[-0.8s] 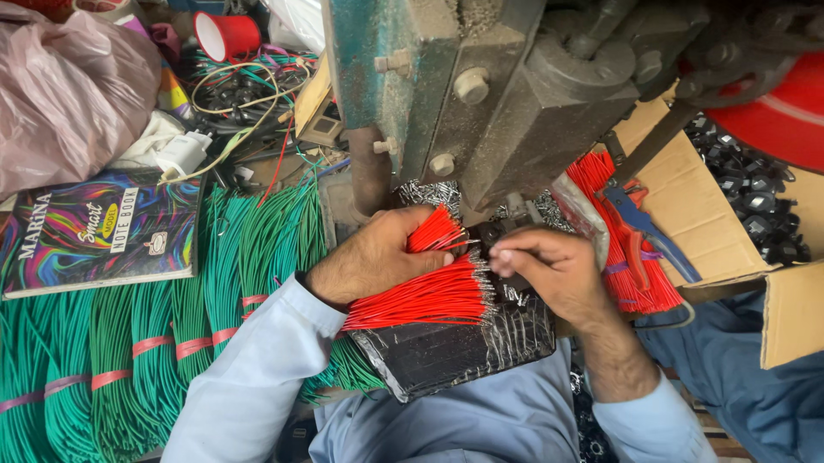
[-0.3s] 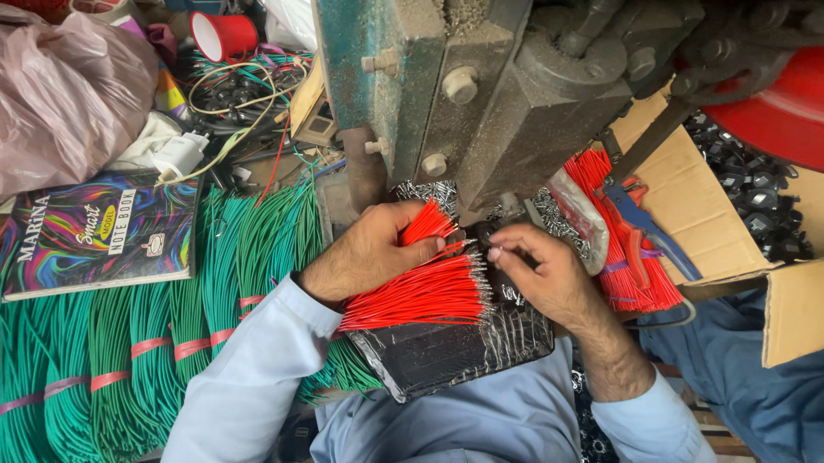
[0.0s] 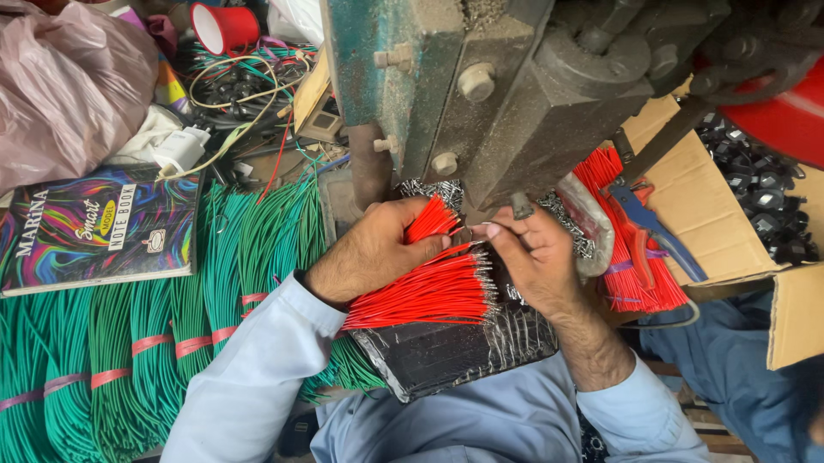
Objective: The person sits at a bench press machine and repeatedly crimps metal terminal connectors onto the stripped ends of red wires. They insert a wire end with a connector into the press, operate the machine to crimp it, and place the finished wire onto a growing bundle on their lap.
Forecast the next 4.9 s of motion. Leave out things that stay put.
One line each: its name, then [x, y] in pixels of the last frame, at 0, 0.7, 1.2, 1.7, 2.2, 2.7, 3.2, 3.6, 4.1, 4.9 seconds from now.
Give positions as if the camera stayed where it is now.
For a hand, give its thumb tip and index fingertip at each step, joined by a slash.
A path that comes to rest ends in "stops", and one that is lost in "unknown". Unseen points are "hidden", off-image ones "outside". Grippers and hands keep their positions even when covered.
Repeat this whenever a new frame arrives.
right hand: [495, 232]/[492, 222] [483, 230]/[480, 232] [478, 233]/[474, 230] [476, 235]/[472, 234] [478, 235]/[474, 232] [490, 229]/[483, 228] [486, 239]/[480, 233] [476, 244]/[476, 238] [597, 227]/[582, 235] [527, 302]/[534, 284]

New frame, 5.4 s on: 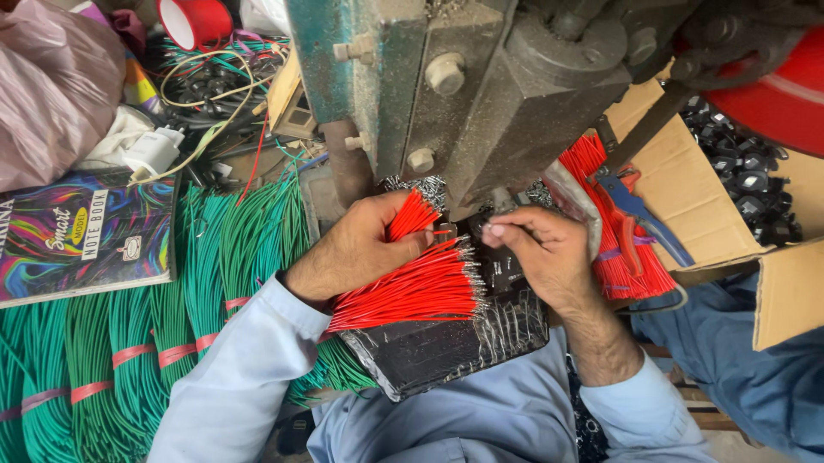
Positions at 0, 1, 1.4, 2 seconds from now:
small metal terminal connector: [487, 229] [453, 224] hidden hidden
left hand: [425, 240]/[424, 233] [426, 234]/[430, 217] [423, 237]/[429, 223] [438, 243]/[434, 226]
right hand: [498, 227]/[493, 221] [465, 226]/[463, 221] [465, 226]/[467, 224] [514, 261]/[509, 246]

